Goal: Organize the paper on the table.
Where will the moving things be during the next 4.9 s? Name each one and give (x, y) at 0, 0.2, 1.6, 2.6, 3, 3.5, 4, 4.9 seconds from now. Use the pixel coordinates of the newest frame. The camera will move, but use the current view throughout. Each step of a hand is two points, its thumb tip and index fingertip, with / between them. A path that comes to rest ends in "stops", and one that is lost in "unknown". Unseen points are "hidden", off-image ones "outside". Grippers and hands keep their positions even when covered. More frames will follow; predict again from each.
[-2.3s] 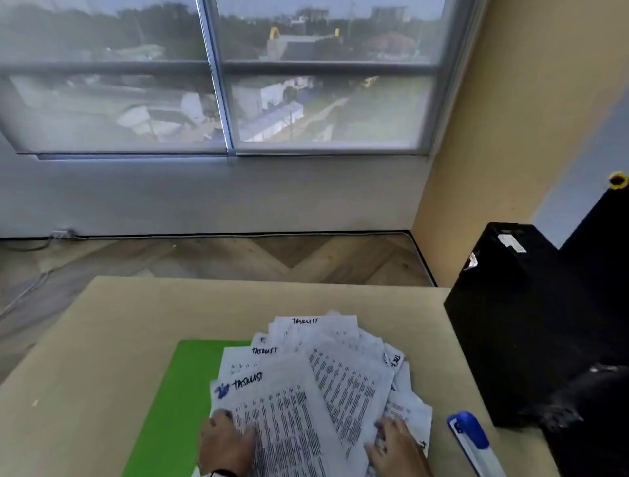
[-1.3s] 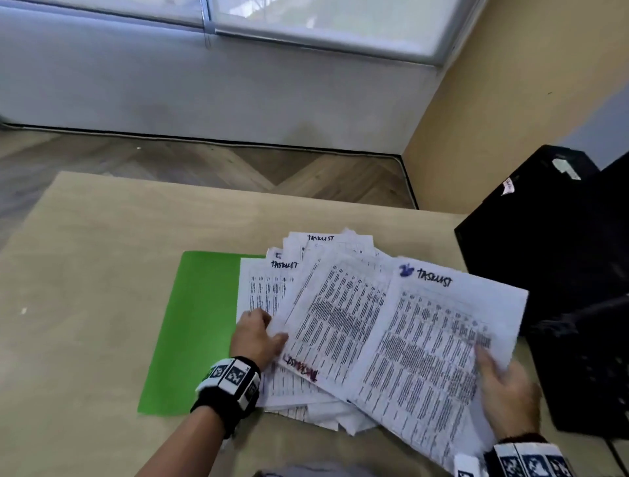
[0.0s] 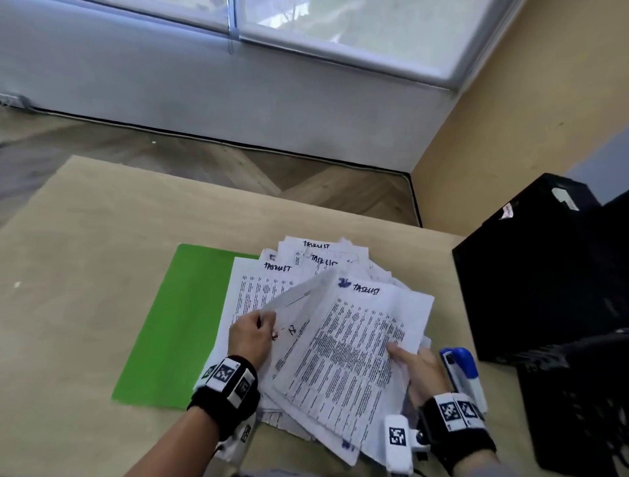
stack of tasklist papers with blue scribble on top sheet: (352, 359) (405, 345) (417, 301) (375, 320) (342, 309) (300, 361) (284, 372) (507, 362)
printed sheet with red heading and number: (293, 320) (306, 349) hidden hidden hidden hidden hidden hidden
left hand: (271, 309)/(273, 328) (266, 298)/(262, 309) (288, 295)/(278, 306) (338, 315)/(330, 298) (318, 309)/(309, 285) (242, 302)/(236, 303) (278, 316)/(275, 324) (350, 345)/(355, 303)
right hand: (390, 342)/(388, 337) (431, 328)/(432, 328) (462, 281)/(475, 260) (405, 319)/(414, 308) (377, 305)/(388, 295) (343, 329)/(343, 324) (340, 341)/(340, 338) (592, 372)/(593, 356)

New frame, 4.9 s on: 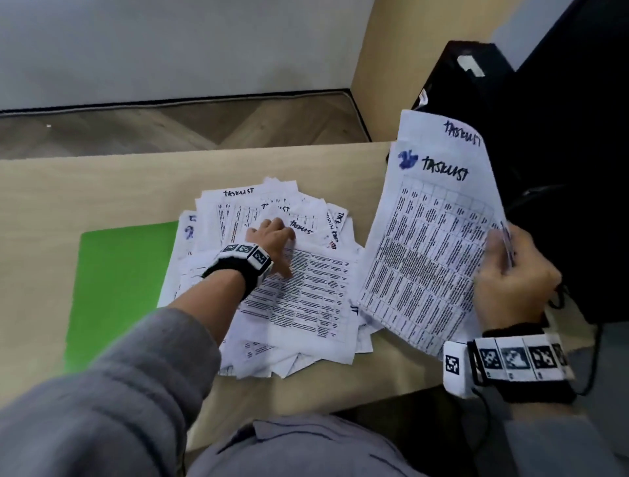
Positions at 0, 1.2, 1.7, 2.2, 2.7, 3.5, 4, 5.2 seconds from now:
stack of tasklist papers with blue scribble on top sheet: (429, 254) (322, 230) (385, 189) (414, 200) (398, 213) (392, 219) (391, 224) (291, 267)
printed table sheet with red and black heading: hidden (307, 320) (300, 307) (305, 313) (269, 306) (291, 325) (291, 325) (236, 207)
left hand: (294, 281)/(292, 240) (281, 223)/(270, 210) (282, 278)/(256, 253) (280, 291)/(275, 276) (250, 281)/(242, 255) (274, 296)/(266, 251) (273, 289)/(265, 241) (250, 247)/(247, 246)
right hand: (498, 240)/(499, 224) (357, 222)/(405, 177) (440, 174)/(437, 169) (469, 187)/(466, 181) (443, 197)/(444, 197) (437, 206)/(439, 205) (435, 210)/(437, 209) (328, 247)/(324, 247)

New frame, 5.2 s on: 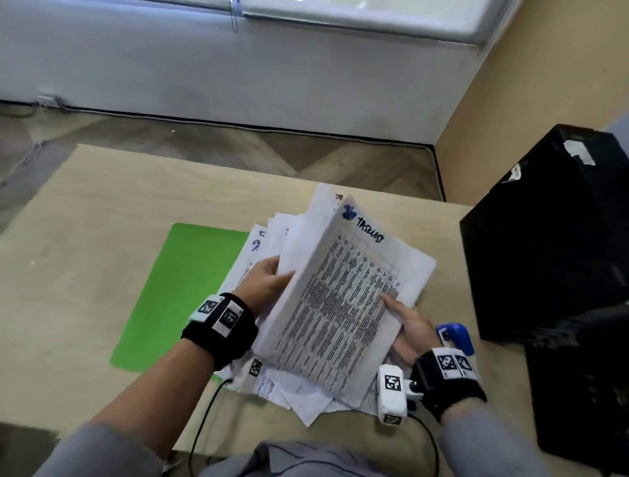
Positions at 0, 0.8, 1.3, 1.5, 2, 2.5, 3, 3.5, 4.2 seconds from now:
stack of tasklist papers with blue scribble on top sheet: (339, 305) (373, 344) (354, 332) (358, 304) (466, 230) (351, 360) (364, 348) (348, 347) (341, 353)
printed tasklist sheet: (344, 264) (344, 264) (344, 264) (338, 285) (326, 327) (314, 296) hidden hidden hidden
left hand: (308, 275)/(305, 272) (302, 259)/(301, 273) (332, 324)/(334, 311) (330, 299)/(335, 286) (302, 318)/(277, 288) (301, 300)/(301, 298) (300, 290)/(293, 298) (282, 295)/(282, 293) (283, 293)/(281, 296)
right hand: (380, 296)/(375, 294) (423, 326)/(412, 318) (394, 302)/(404, 296) (398, 283)/(394, 274) (500, 229)/(512, 216) (394, 353)/(392, 349) (397, 331)/(403, 320) (397, 343)/(401, 329) (400, 348)/(402, 336)

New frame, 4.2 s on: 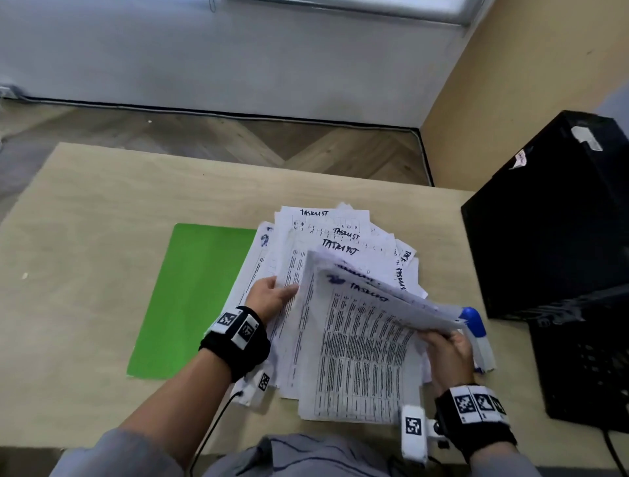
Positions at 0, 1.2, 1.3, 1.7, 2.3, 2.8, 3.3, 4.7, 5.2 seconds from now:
stack of tasklist papers with blue scribble on top sheet: (362, 344) (373, 233) (356, 248) (367, 256) (353, 320) (348, 333) (356, 316) (350, 340) (364, 341)
left hand: (299, 289)/(298, 293) (324, 223)/(315, 202) (325, 232)/(318, 215) (320, 277)/(313, 259) (290, 271)/(284, 263) (284, 270)/(264, 260) (292, 250)/(288, 257) (307, 254)/(292, 246) (330, 285)/(310, 291)
right hand: (419, 335)/(421, 323) (403, 250)/(414, 238) (385, 255)/(393, 242) (410, 258)/(414, 251) (386, 301)/(386, 303) (383, 308)/(390, 289) (399, 289)/(399, 282) (395, 312)/(387, 308) (408, 292)/(406, 277)

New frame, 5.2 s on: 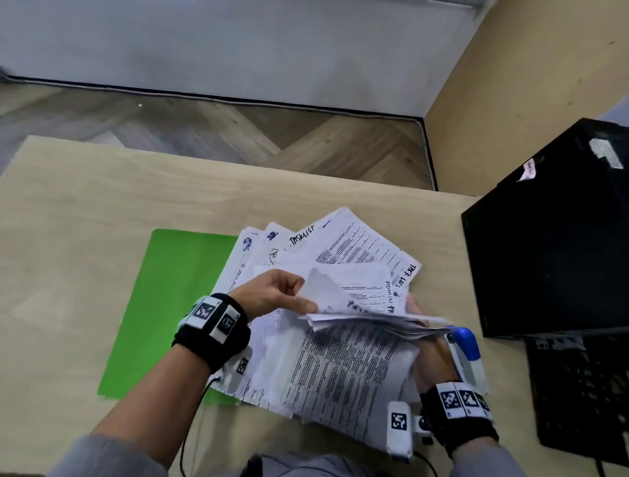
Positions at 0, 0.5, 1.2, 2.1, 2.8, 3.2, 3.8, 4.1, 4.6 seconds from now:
stack of tasklist papers with blue scribble on top sheet: (349, 369) (370, 389) (369, 364) (327, 358) (331, 351) (340, 327) (348, 296) (343, 307) (376, 308)
printed table sheet with two headings: (359, 290) (342, 312) (284, 265) hidden hidden hidden hidden hidden hidden
left hand: (314, 310)/(294, 310) (323, 294)/(313, 255) (274, 275)/(269, 266) (254, 284)/(245, 305) (289, 289)/(284, 298) (320, 309)/(321, 289) (304, 276)/(294, 248) (315, 289)/(306, 267) (305, 312)/(299, 297)
right hand: (399, 315)/(398, 298) (438, 331)/(438, 331) (427, 327)/(430, 308) (355, 318)/(362, 307) (366, 317)/(372, 305) (388, 301)/(386, 284) (390, 304)/(412, 280) (380, 315)/(395, 307) (424, 321)/(423, 320)

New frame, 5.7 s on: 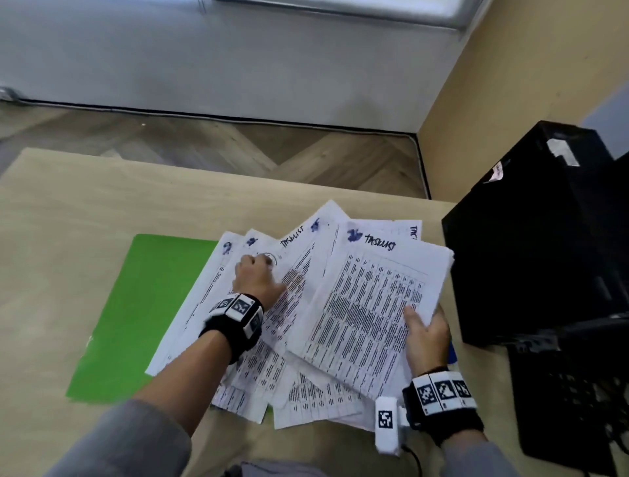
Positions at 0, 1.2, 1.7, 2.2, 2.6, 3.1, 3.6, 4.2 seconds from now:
stack of tasklist papers with blue scribble on top sheet: (369, 310) (339, 329) (353, 325) (346, 322) (345, 324) (347, 313) (320, 280) (306, 268)
left hand: (288, 287)/(271, 264) (320, 307)/(311, 298) (329, 301)/(311, 295) (304, 287)/(293, 288) (317, 295)/(302, 291) (306, 288)/(287, 274) (283, 268)/(274, 245) (244, 239)/(252, 235)
right hand: (413, 307)/(421, 298) (373, 326)/(378, 313) (386, 303)/(388, 295) (366, 282)/(382, 266) (372, 285)/(379, 270) (374, 275)/(369, 270) (345, 304)/(354, 274) (354, 324)/(360, 313)

